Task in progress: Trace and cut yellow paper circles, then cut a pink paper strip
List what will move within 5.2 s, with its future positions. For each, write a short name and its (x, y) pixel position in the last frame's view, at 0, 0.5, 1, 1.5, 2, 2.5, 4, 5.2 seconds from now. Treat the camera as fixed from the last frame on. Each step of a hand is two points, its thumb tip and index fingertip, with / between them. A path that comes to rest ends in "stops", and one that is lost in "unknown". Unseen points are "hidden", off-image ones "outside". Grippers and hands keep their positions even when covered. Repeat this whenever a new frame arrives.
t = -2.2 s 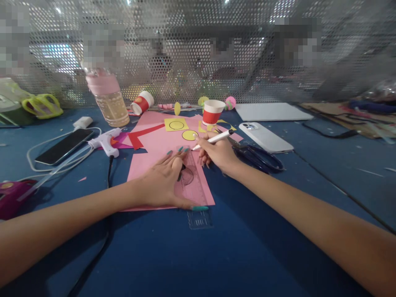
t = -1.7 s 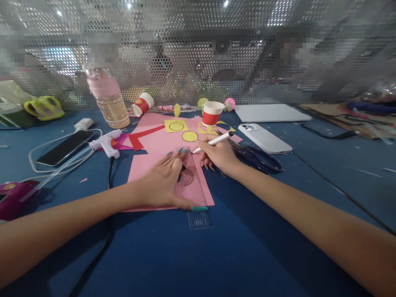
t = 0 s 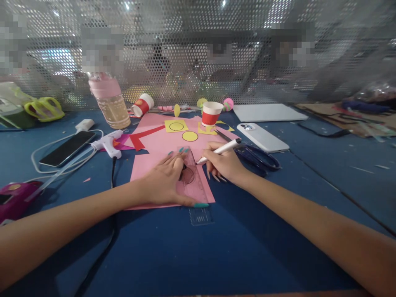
white marker pen: (220, 150) (225, 158) (232, 173) (233, 177) (221, 135) (205, 151) (201, 175) (190, 142)
clear plastic ruler: (194, 185) (194, 184) (194, 185) (194, 185) (188, 175) (188, 176) (188, 176) (174, 162)
left hand: (200, 207)/(189, 158) (201, 207)/(188, 151) (200, 208)/(188, 151) (200, 207)/(189, 151) (196, 190)/(179, 154) (177, 161)/(175, 164) (173, 182)/(195, 161) (182, 190)/(167, 146)
right hand: (201, 153)/(208, 159) (203, 163)/(216, 170) (207, 178)/(223, 187) (208, 184)/(225, 191) (207, 126)/(210, 134) (217, 133)/(206, 148) (201, 153)/(214, 187) (184, 174)/(171, 152)

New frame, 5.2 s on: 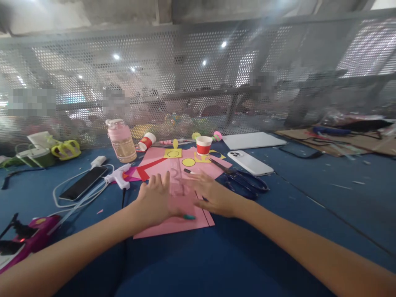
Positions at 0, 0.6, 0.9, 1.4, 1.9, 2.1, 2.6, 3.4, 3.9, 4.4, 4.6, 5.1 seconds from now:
white marker pen: (192, 172) (209, 170) hidden hidden hidden hidden hidden hidden hidden hidden hidden hidden
clear plastic ruler: (180, 190) (197, 176) hidden hidden hidden hidden hidden hidden hidden hidden hidden hidden
pink paper sheet with a ruled line: (173, 207) (171, 194) (175, 163) (178, 156) (175, 163) (172, 161) (173, 162) (174, 164) (175, 164) stops
left hand: (189, 216)/(173, 176) (164, 214)/(177, 191) (171, 183)/(179, 164) (191, 198)/(189, 200) (180, 176)/(182, 178) (181, 176)/(181, 175) (180, 176)/(183, 176) (181, 178)/(185, 182) (181, 177)/(185, 179) (182, 178)/(186, 179) (182, 178)/(186, 180) (184, 180)/(187, 189)
right hand: (189, 201)/(177, 181) (202, 170)/(199, 168) (203, 164)/(192, 166) (196, 175)/(193, 171) (198, 171)/(205, 166) (201, 176)/(200, 170) (207, 167)/(199, 170) (198, 176)/(195, 176) (204, 166)/(196, 171) (200, 175)/(196, 179) (199, 177)/(197, 177) (203, 178)/(203, 178)

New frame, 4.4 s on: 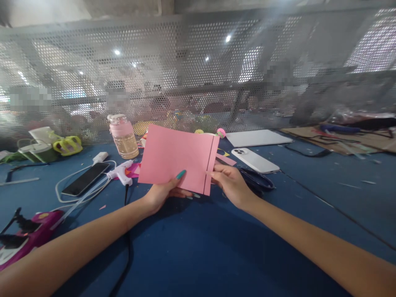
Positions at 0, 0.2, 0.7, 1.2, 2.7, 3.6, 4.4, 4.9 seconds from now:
left hand: (185, 174)/(188, 176) (186, 174)/(188, 177) (188, 176)/(190, 186) (188, 175)/(190, 185) (182, 173)/(183, 169) stops
right hand: (204, 172)/(200, 175) (203, 174)/(201, 173) (207, 175)/(207, 175) (207, 178)/(208, 177) (204, 176)/(209, 168) stops

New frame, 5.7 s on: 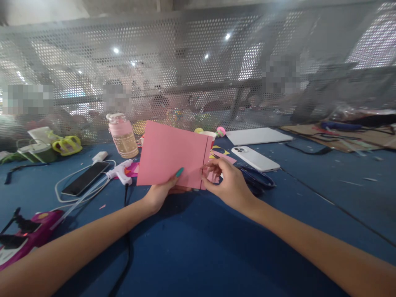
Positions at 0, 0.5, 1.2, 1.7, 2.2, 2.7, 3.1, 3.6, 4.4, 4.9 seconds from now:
pink paper sheet with a ruled line: (174, 156) (174, 157) (174, 157) (174, 156) (174, 156) (173, 156) (170, 156) (167, 156) (156, 148) (147, 138)
blue-handled scissors: (255, 177) (255, 177) (255, 177) (255, 177) (255, 177) (255, 177) (255, 177) (255, 177) (215, 160) (205, 172)
left hand: (182, 172)/(183, 168) (181, 173)/(183, 169) (182, 172)/(183, 168) (182, 172)/(183, 169) (181, 172)/(182, 168) (181, 172)/(183, 169) (181, 168)/(183, 173) (175, 172)/(179, 166) (173, 166)/(174, 164) (165, 157)/(169, 154)
right hand: (204, 175)/(205, 168) (203, 175)/(207, 168) (204, 174)/(206, 168) (204, 174)/(206, 168) (204, 173)/(206, 168) (207, 171)/(209, 166) (215, 160)/(220, 157) (225, 161)/(232, 169) (213, 164)/(220, 166) (205, 174)/(199, 179)

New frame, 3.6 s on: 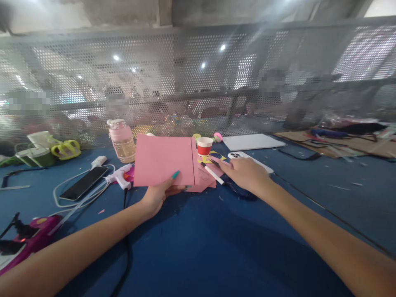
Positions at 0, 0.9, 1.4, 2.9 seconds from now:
pink paper sheet with a ruled line: (166, 161) (156, 154) (148, 144) (145, 142)
blue-handled scissors: (236, 186) (213, 165) (204, 178) (203, 184)
left hand: (175, 177)/(178, 171) (173, 171)/(174, 169) (165, 162)/(169, 160) (171, 162)/(177, 160)
right hand: (222, 166)/(229, 174) (211, 169)/(218, 171) (203, 179)/(198, 184) (197, 178)/(196, 192)

